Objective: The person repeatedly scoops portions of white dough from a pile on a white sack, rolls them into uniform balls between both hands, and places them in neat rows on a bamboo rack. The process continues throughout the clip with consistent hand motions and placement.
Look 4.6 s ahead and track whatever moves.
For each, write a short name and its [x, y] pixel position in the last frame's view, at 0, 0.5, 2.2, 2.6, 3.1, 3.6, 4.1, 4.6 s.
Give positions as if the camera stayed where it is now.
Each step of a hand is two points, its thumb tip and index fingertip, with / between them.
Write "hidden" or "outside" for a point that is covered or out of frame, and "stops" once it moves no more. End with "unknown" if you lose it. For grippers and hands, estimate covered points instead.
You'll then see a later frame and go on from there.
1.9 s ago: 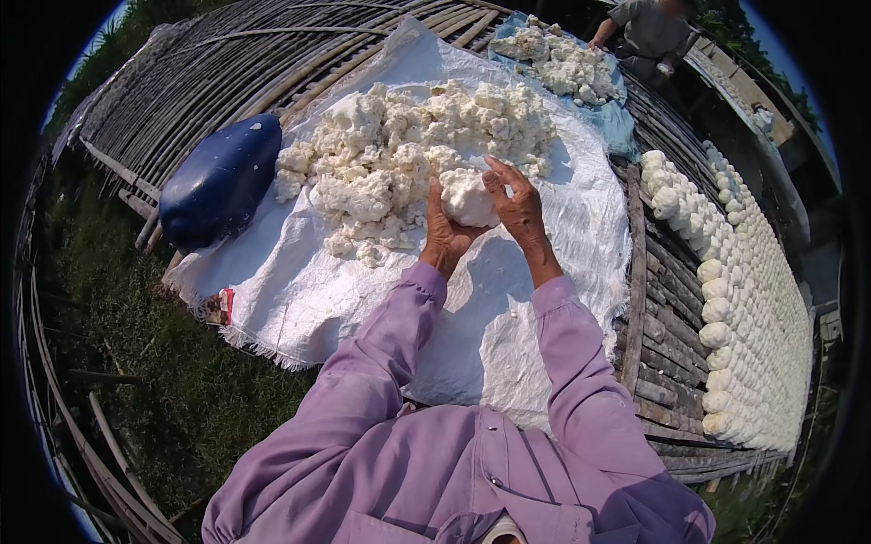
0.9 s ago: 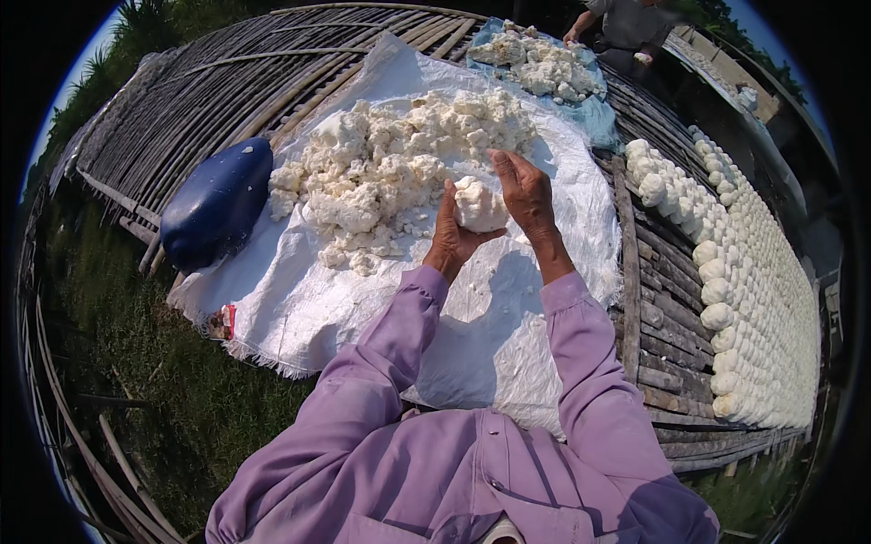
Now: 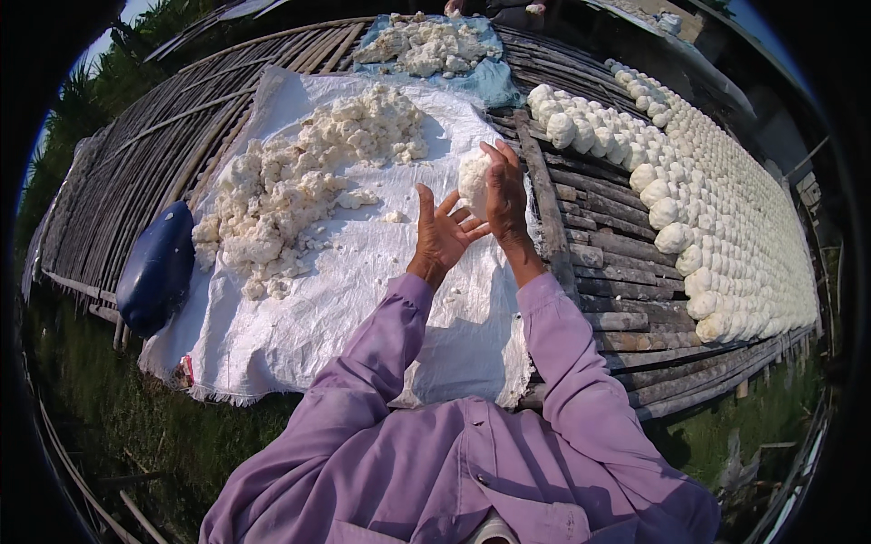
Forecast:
white dough ball: [475, 182] [594, 198] [664, 226] [681, 234] [684, 258] [670, 241] stops
left hand: [417, 182]/[470, 182] [484, 182]/[532, 194] [605, 186]/[627, 205] [627, 204]/[633, 230] [594, 212]/[591, 213] [421, 289]/[404, 262] [398, 330]/[386, 296] [398, 330]/[387, 297]
right hand: [493, 166]/[489, 150] [584, 186]/[566, 170] [667, 212]/[656, 203] [653, 242]/[662, 233] [669, 262]/[686, 269] [462, 201]/[456, 197] [286, 202]/[296, 175] [312, 217]/[322, 203]

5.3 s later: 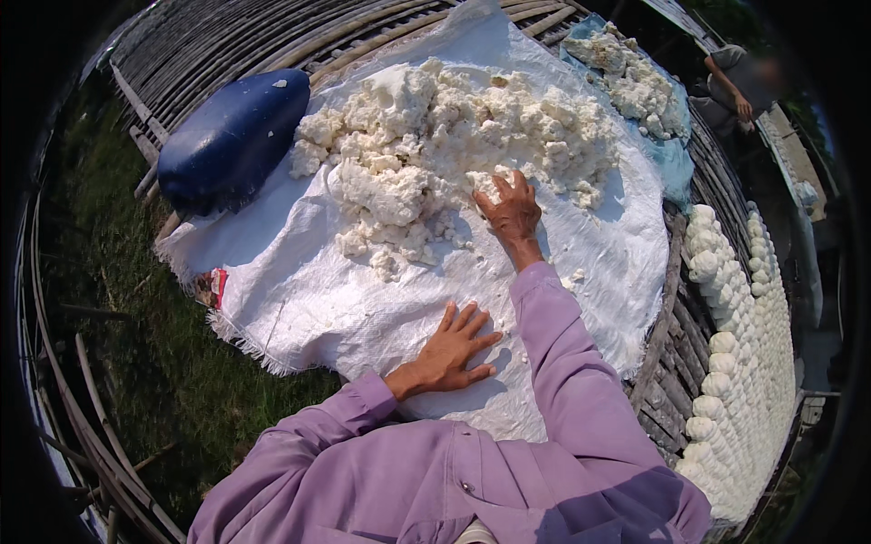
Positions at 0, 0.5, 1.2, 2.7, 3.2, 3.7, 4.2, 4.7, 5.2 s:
white dough ball: [498, 186] [489, 189] [490, 208] [546, 262] [614, 315] [669, 369] [686, 395] [695, 412] [693, 418]
left hand: [493, 365]/[499, 326] [440, 159]/[492, 156] [453, 178]/[499, 181] [516, 210]/[554, 220] [605, 267]/[624, 278] [671, 331]/[676, 340] [692, 359]/[691, 369] [708, 374]/[706, 391] [709, 378]/[706, 399]
right hand: [478, 196]/[499, 177] [551, 144]/[549, 131] [530, 172]/[527, 161] [636, 240]/[623, 205] [692, 321]/[681, 289] [720, 385]/[712, 354] [726, 429]/[726, 396] [729, 446]/[729, 411] [725, 450]/[727, 426]

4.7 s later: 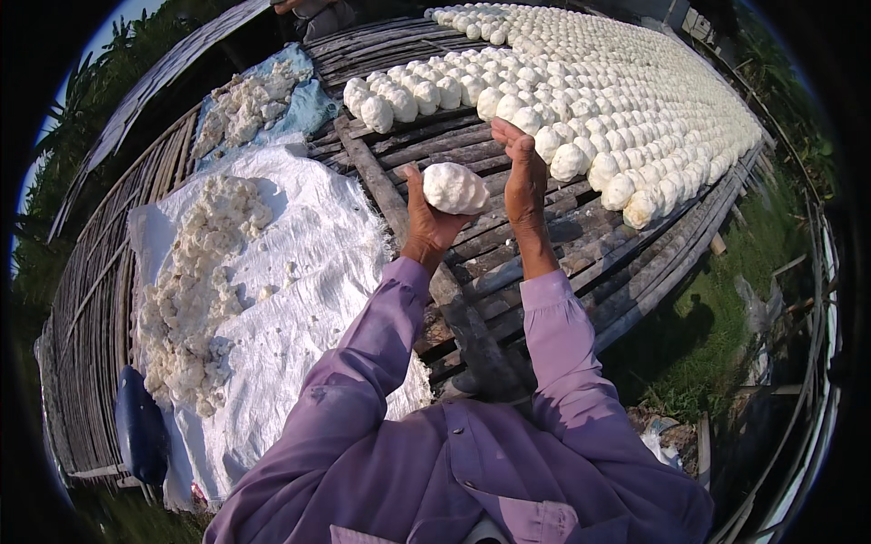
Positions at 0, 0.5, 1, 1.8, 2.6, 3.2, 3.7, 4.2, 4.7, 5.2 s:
white dough ball: [455, 189] [485, 187] [546, 197] [588, 178] stops
white dough ball: hidden hidden hidden hidden hidden hidden [230, 298] [205, 303] [201, 304] [231, 336]
left hand: [405, 165]/[456, 161] [440, 154]/[489, 157] [502, 167]/[535, 190] [331, 283]/[326, 268] [316, 388]/[296, 362] [316, 389]/[298, 363] [316, 388]/[297, 363] [180, 323]/[207, 304] [180, 332]/[206, 298] [197, 341]/[224, 316]
right hand: [510, 146]/[484, 134] [537, 149]/[521, 137] [557, 191]/[568, 172] [465, 170]/[463, 161] [184, 298]/[183, 263] [217, 307]/[214, 286] [227, 313]/[226, 292] [188, 296]/[197, 279] [188, 286]/[191, 282] [194, 295]/[211, 305]

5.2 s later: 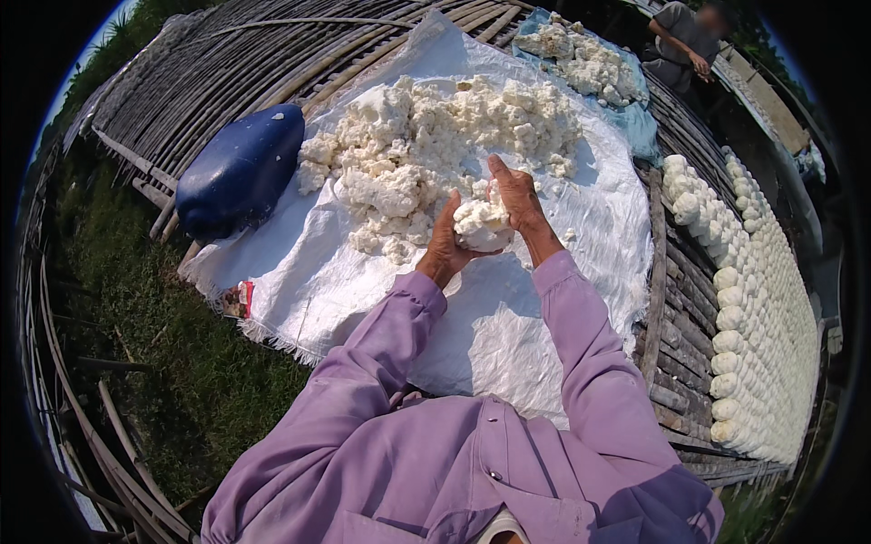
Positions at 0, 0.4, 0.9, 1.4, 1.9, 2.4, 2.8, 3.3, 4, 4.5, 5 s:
white dough ball: [482, 223] [475, 208] [524, 221] [604, 233] [692, 275] [725, 335] [743, 361] [744, 375] [752, 384] [757, 389] [745, 408]
left hand: [451, 189]/[488, 199] [440, 171]/[492, 179] [478, 181]/[513, 190] [495, 176]/[531, 195] [589, 192]/[602, 205] [650, 248]/[663, 268] [699, 292]/[697, 303] [703, 312]/[706, 330] [708, 314]/[710, 338] [716, 316]/[717, 337] [716, 345]/[702, 365]
right hand: [493, 156]/[489, 178] [478, 173]/[483, 163] [530, 178]/[531, 155] [589, 187]/[563, 175] [660, 219]/[646, 206] [704, 287]/[685, 272] [726, 322]/[718, 308] [731, 345]/[720, 331] [748, 373]/[731, 337] [747, 375]/[735, 348] [724, 390]/[727, 378]

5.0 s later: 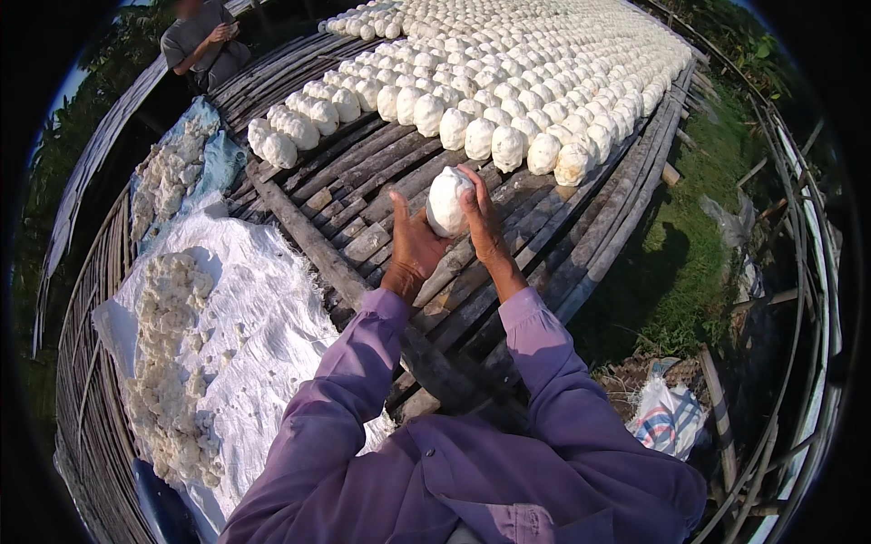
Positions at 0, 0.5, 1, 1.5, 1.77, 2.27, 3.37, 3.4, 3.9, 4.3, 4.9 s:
white dough ball: [449, 201] [531, 166] stops
white dough ball: hidden hidden hidden hidden hidden [196, 344] [171, 405] [176, 404] [181, 399] [206, 371] [227, 320]
left hand: [388, 191]/[439, 196] [335, 246]/[361, 233] [257, 411]/[244, 398] [286, 448]/[269, 432] [285, 450]/[271, 432] [282, 447]/[269, 430] [159, 415]/[165, 382] [158, 415]/[164, 381] [167, 406]/[178, 368] [176, 384]/[188, 351] [195, 325]/[231, 284]
right hand: [463, 189]/[465, 165] [527, 170]/[551, 150] [258, 296]/[259, 290] [157, 332]/[150, 299] [178, 329]/[174, 307] [194, 360]/[188, 336] [144, 391]/[150, 382] [148, 390]/[156, 383] [156, 389]/[157, 380] [164, 374]/[158, 360] [198, 305]/[207, 290]

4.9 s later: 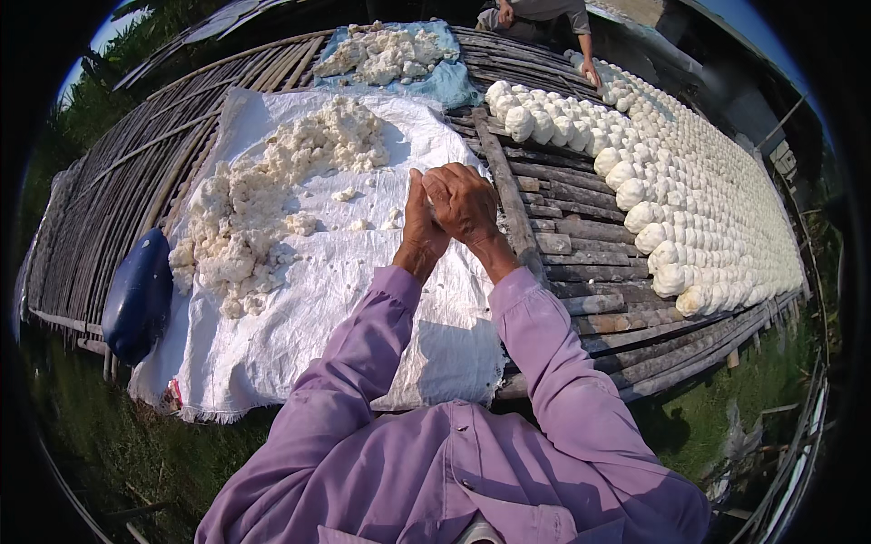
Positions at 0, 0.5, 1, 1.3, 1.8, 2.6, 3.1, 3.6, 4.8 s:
white dough ball: [435, 199] [556, 212] [594, 244] [587, 251] [584, 260] [626, 269] [639, 273] [681, 307] hidden
left hand: [398, 175]/[451, 178] [525, 173]/[565, 187] [568, 207]/[604, 221] [561, 219]/[592, 230] [561, 223]/[596, 241] [579, 222]/[609, 249] [606, 231]/[625, 261] [592, 233]/[596, 245] [356, 344]/[348, 316]
right hand: [443, 165]/[446, 163] [594, 176]/[577, 170] [634, 221]/[618, 218] [645, 242]/[624, 229] [647, 246]/[622, 233] [656, 251]/[629, 244] [664, 266]/[650, 256] [685, 305]/[696, 310] [274, 147]/[285, 128]

